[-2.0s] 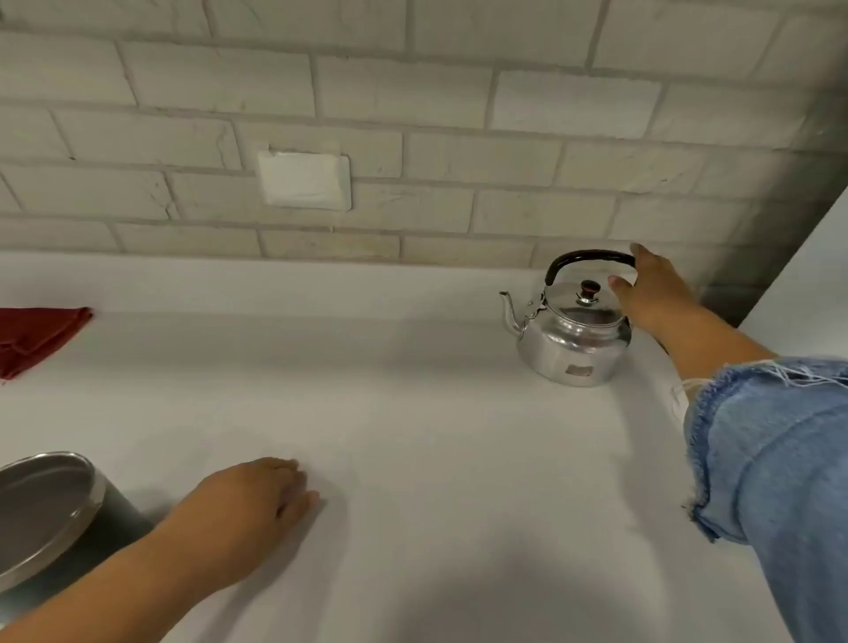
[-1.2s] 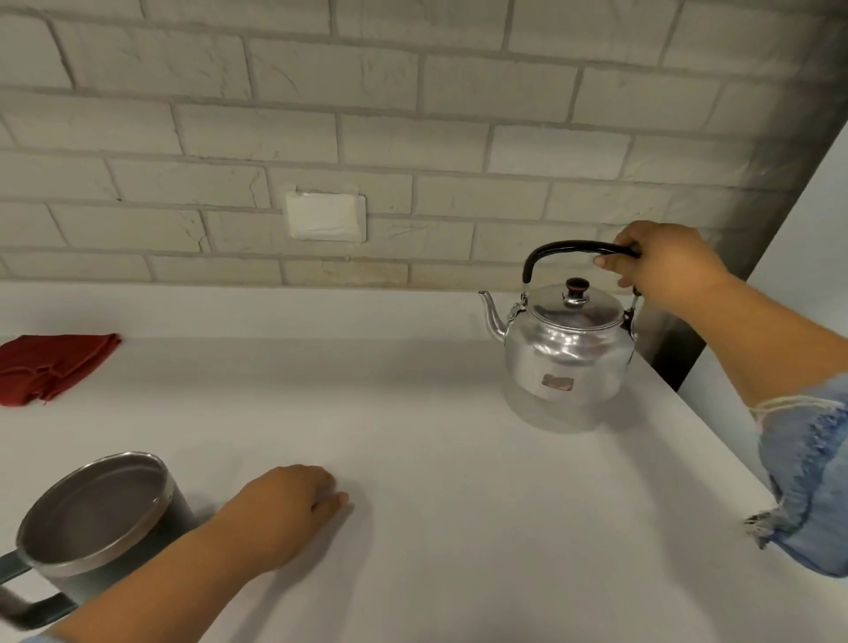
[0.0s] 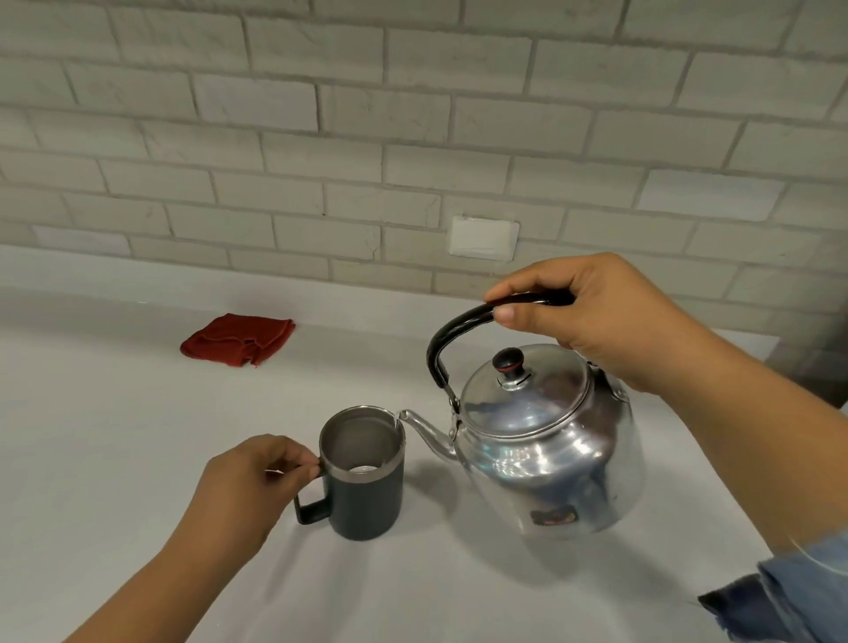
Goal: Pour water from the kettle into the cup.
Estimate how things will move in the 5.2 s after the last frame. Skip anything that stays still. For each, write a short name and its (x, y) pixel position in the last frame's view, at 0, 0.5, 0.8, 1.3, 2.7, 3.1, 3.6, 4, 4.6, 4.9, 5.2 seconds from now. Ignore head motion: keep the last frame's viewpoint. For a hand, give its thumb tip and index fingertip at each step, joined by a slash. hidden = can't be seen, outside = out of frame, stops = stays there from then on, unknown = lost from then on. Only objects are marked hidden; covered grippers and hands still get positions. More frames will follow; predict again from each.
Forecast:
silver metal kettle with black handle: (543, 444) (541, 437) (546, 433) (555, 430) (574, 404) (578, 400) (582, 396) stops
right hand: (493, 314)/(485, 296) (457, 318)/(447, 300) (456, 318)/(448, 301) (447, 316)/(439, 299) (430, 303)/(425, 293) (431, 299)/(425, 286) (426, 298)/(423, 288) stops

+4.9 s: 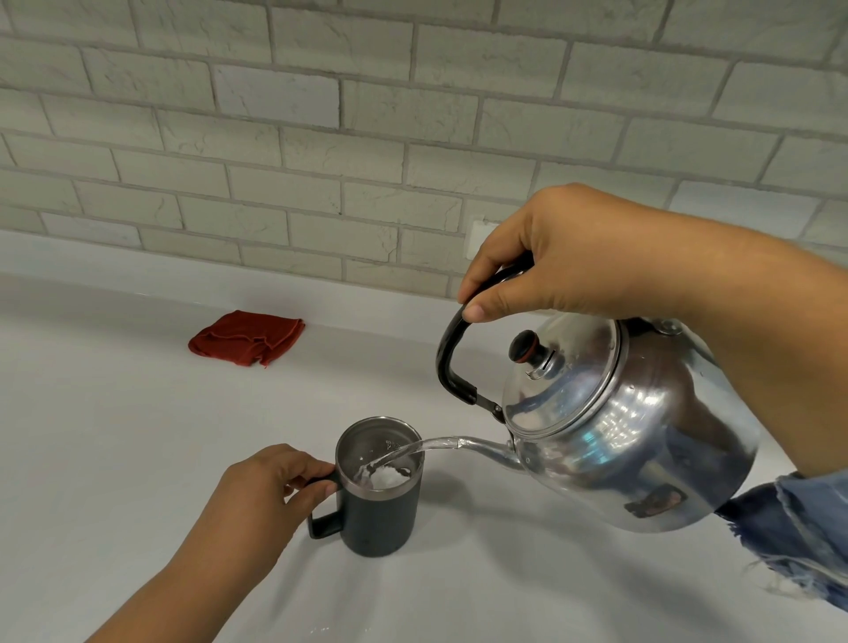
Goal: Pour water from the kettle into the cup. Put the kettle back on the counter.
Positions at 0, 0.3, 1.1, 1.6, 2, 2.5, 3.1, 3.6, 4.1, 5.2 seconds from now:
silver metal kettle with black handle: (628, 420) (624, 421) (559, 489) (676, 460) (747, 443) (739, 412) (732, 403) (724, 398) stops
left hand: (329, 487)/(340, 478) (330, 487)/(340, 475) (330, 489)/(340, 483) (367, 433)/(372, 428) (466, 421)/(477, 408) (550, 472)/(571, 453) (516, 492)/(552, 469) (526, 492)/(554, 469) (542, 486)/(571, 467) (261, 408)/(261, 388)
right hand: (458, 316)/(453, 300) (460, 315)/(456, 301) (555, 359)/(547, 359) (707, 354)/(713, 363) (783, 352)/(785, 357) (794, 352)/(792, 355) (787, 339)/(768, 332) (779, 398)/(761, 383) (773, 406)/(762, 387) (463, 419)/(457, 420)

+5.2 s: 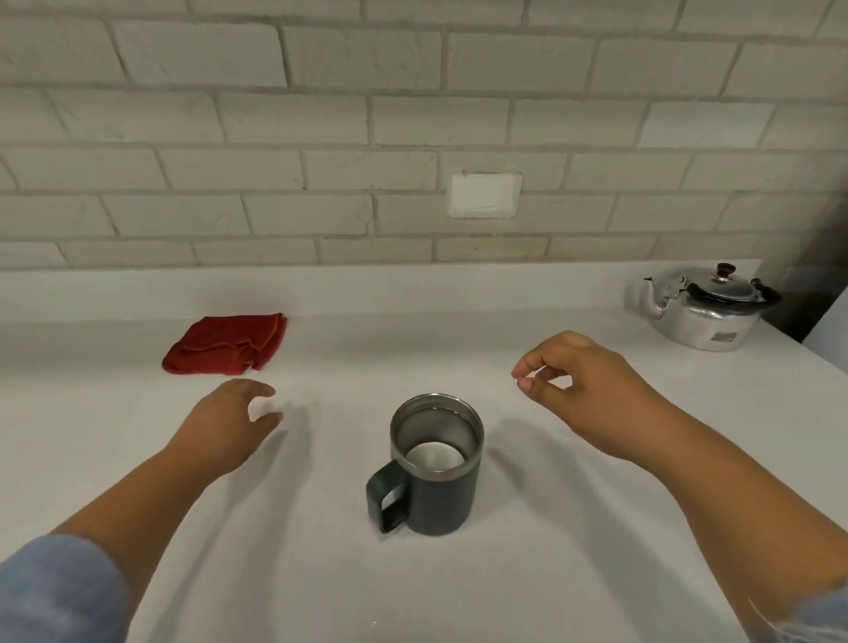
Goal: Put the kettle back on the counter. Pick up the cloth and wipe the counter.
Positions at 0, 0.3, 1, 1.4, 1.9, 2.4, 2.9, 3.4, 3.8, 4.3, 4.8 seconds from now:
red cloth: (227, 343) (227, 343) (247, 340) (272, 390) (474, 477) outside outside (690, 378) (538, 429) (587, 397) (636, 424)
left hand: (278, 416)/(270, 394) (253, 387)/(234, 355) (214, 315)/(212, 334) (253, 294)/(265, 271) (521, 419)/(542, 377) (678, 460)/(659, 426) (664, 495)/(643, 468) (621, 502)/(592, 481) (595, 506)/(610, 496) (582, 543)/(553, 490) (587, 567)/(534, 486)
right hand: (517, 378)/(512, 380) (499, 391)/(490, 393) (491, 397)/(471, 389) (403, 413)/(410, 355) (484, 459)/(476, 389) outside outside (723, 376)/(722, 358) (612, 436)/(584, 409) (644, 409)/(623, 381) (678, 416)/(681, 403)

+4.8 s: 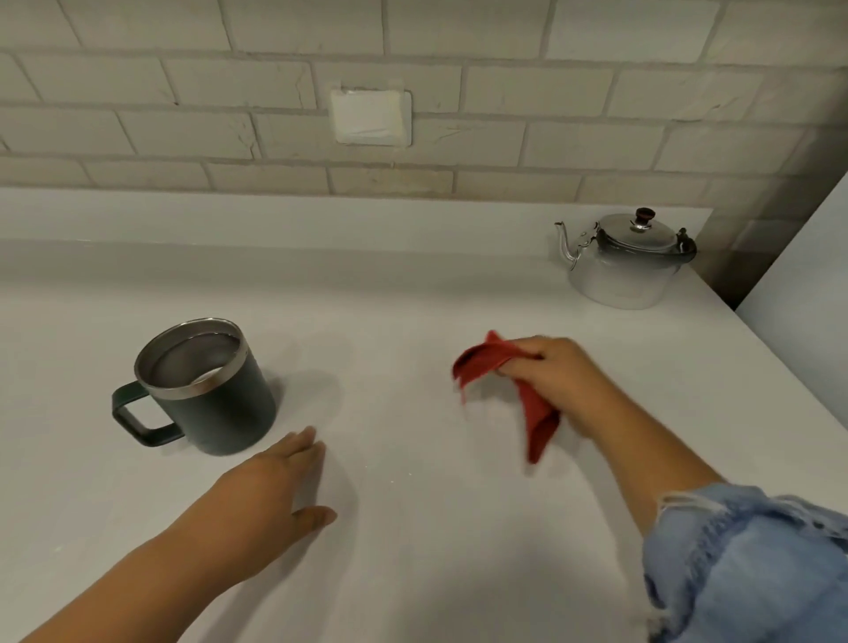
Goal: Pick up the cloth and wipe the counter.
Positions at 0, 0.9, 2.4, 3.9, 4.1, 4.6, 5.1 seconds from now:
red cloth: (510, 378) (686, 463) (337, 394) (317, 440) (323, 461) (358, 437) (379, 472)
left hand: (341, 500)/(327, 421) (337, 504)/(326, 426) (117, 464)/(105, 447) (121, 461)/(115, 422) (119, 462)/(112, 421) (89, 461)/(90, 420) outside
right hand: (496, 366)/(485, 351) (668, 456)/(663, 438) (352, 387)/(314, 375) (329, 442)/(284, 432) (338, 449)/(290, 443) (365, 452)/(356, 410) (382, 462)/(364, 428)

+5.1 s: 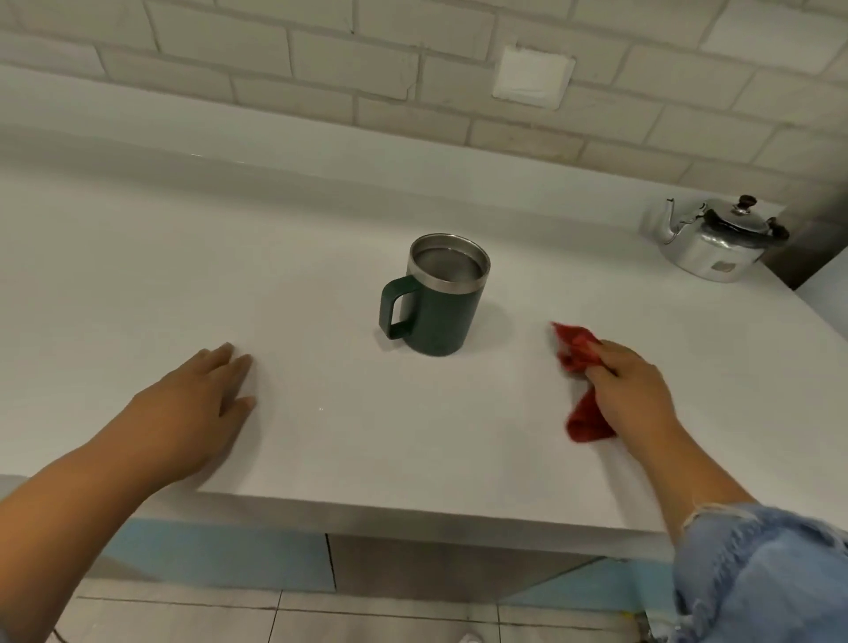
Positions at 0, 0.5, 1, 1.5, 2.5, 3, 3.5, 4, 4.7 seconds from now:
red cloth: (583, 375) (401, 388) (410, 393) (313, 384) (215, 355) (271, 340) (308, 269) (394, 245) (393, 243)
left hand: (253, 390)/(245, 346) (238, 386)/(246, 340) (236, 389)/(246, 343) (260, 368)/(222, 284) (243, 366)/(256, 333) (309, 355)/(315, 316) (330, 279)/(336, 258) (421, 263)/(427, 239) (426, 256)/(430, 235)
right hand: (588, 367)/(566, 341) (401, 428)/(399, 356) (401, 420)/(418, 362) (305, 306)/(286, 306) (452, 374)/(457, 353) (454, 373)/(458, 357) (508, 302)/(506, 291) stops

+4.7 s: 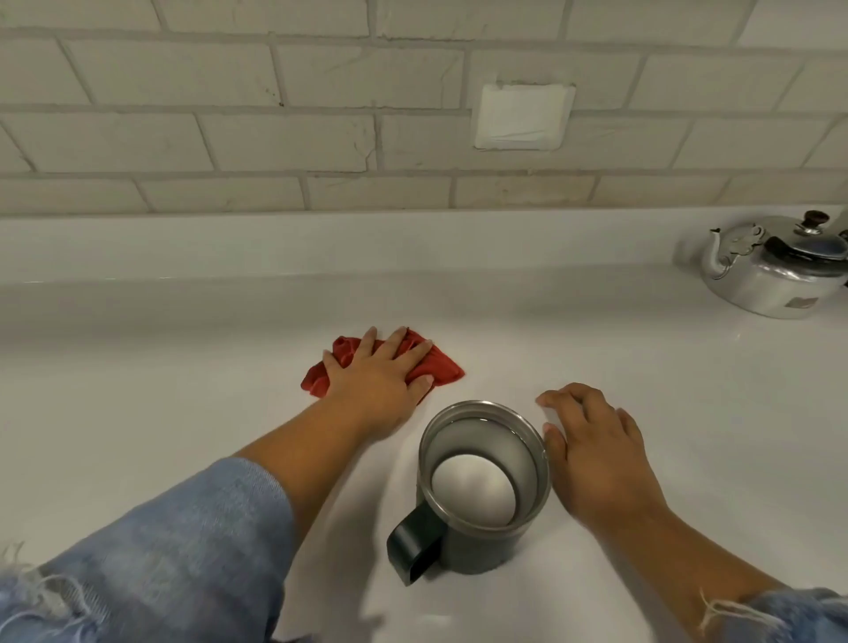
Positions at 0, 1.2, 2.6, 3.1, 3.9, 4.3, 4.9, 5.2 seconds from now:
red cloth: (384, 362) (315, 550) outside outside (106, 435) (129, 418) (281, 329) (197, 315)
left hand: (431, 374)/(430, 338) (378, 571)/(373, 488) outside outside outside outside outside outside
right hand: (556, 427)/(544, 403) (580, 420)/(571, 389) outside/(373, 601) outside (115, 469)/(92, 443) (113, 445)/(132, 410) (276, 352)/(293, 338) (177, 329)/(208, 311)

